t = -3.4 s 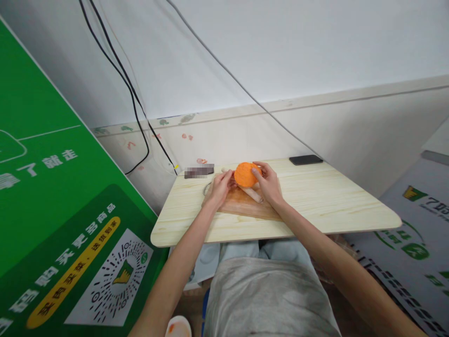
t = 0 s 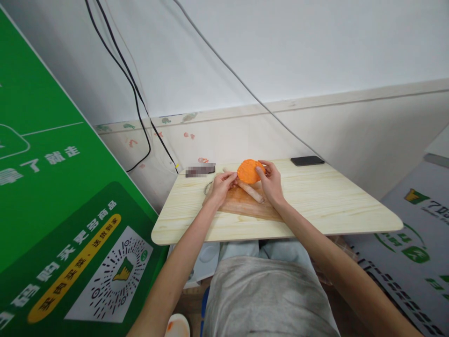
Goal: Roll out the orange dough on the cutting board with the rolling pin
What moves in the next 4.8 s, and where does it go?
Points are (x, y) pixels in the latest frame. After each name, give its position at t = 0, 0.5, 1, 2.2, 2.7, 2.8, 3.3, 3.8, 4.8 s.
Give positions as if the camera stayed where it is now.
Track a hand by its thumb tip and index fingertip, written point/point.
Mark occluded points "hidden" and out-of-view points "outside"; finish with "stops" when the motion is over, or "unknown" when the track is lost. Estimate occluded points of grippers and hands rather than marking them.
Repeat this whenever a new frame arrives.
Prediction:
right hand: (257, 166)/(257, 162) (255, 167)/(256, 163) (254, 167)/(255, 164) (253, 168)/(254, 164) (256, 166)/(258, 162) (257, 166)/(258, 162) (254, 168)/(258, 165) (253, 168)/(257, 165) (248, 172)/(253, 164)

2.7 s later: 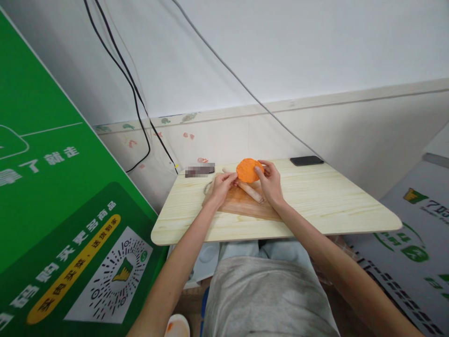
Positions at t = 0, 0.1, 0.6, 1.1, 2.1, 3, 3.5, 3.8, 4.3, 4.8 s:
right hand: (256, 167)/(257, 163) (256, 166)/(258, 162) (254, 168)/(257, 165) (252, 169)/(257, 165) (248, 173)/(252, 164) (247, 173)/(252, 172) (248, 172)/(253, 170) stops

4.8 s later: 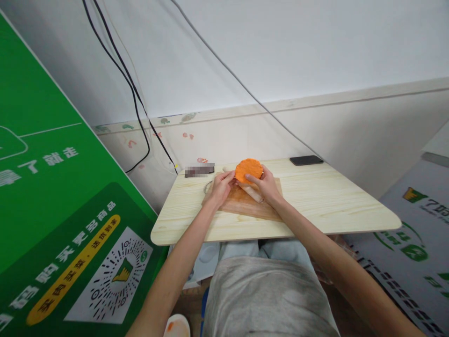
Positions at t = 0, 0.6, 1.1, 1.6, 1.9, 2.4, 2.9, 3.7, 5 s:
orange dough disc: (249, 171) (249, 173) (250, 171) (249, 172) (249, 172) (247, 173) (246, 172) (240, 168) (245, 185)
left hand: (236, 170)/(239, 173) (238, 173)/(239, 175) (239, 172)/(241, 173) (243, 175)/(241, 177) (242, 175)/(241, 179) (239, 173)/(239, 177) (238, 172)/(238, 178) (238, 172)/(235, 174) (245, 178)/(241, 180)
right hand: (246, 174)/(250, 168) (245, 175)/(250, 169) (247, 173)/(252, 169) (245, 174)/(251, 170) (245, 175)/(250, 170) (244, 176)/(248, 171) (241, 179)/(244, 167) (244, 176)/(245, 169) (244, 179)/(245, 179)

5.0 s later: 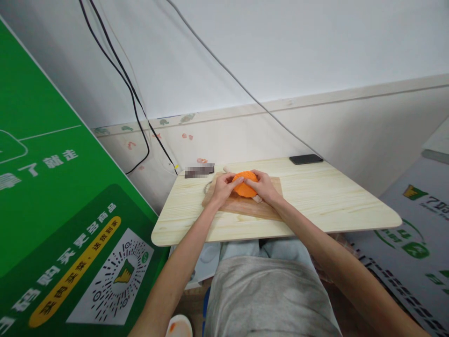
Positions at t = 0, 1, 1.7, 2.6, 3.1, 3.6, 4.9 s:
orange dough disc: (245, 184) (230, 176) (238, 182) (246, 198) stops
wooden rolling pin: (243, 185) (243, 183) (262, 166) (247, 168) (241, 188) (245, 190) (245, 196)
left hand: (244, 177)/(241, 179) (225, 169)/(224, 172) (238, 174)/(233, 176) (236, 180)/(236, 178) (222, 177)/(221, 170) (228, 183)/(230, 184) (231, 190)/(231, 183)
right hand: (243, 179)/(244, 178) (242, 187)/(240, 184) (259, 169)/(258, 167) (250, 176)/(249, 170) (255, 186)/(251, 183) (258, 179)/(256, 171) (259, 193)/(258, 182)

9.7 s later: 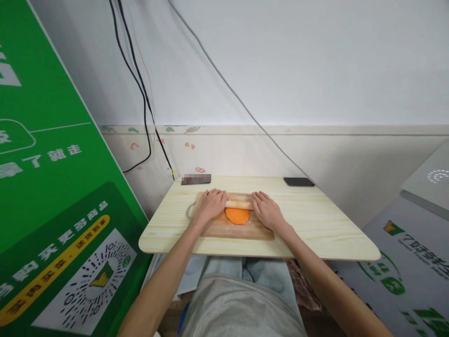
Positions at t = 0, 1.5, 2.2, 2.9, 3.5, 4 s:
right hand: (254, 201)/(252, 195) (252, 201)/(251, 195) (252, 205)/(250, 199) (253, 198)/(251, 196) (253, 205)/(251, 201) (251, 210)/(253, 202)

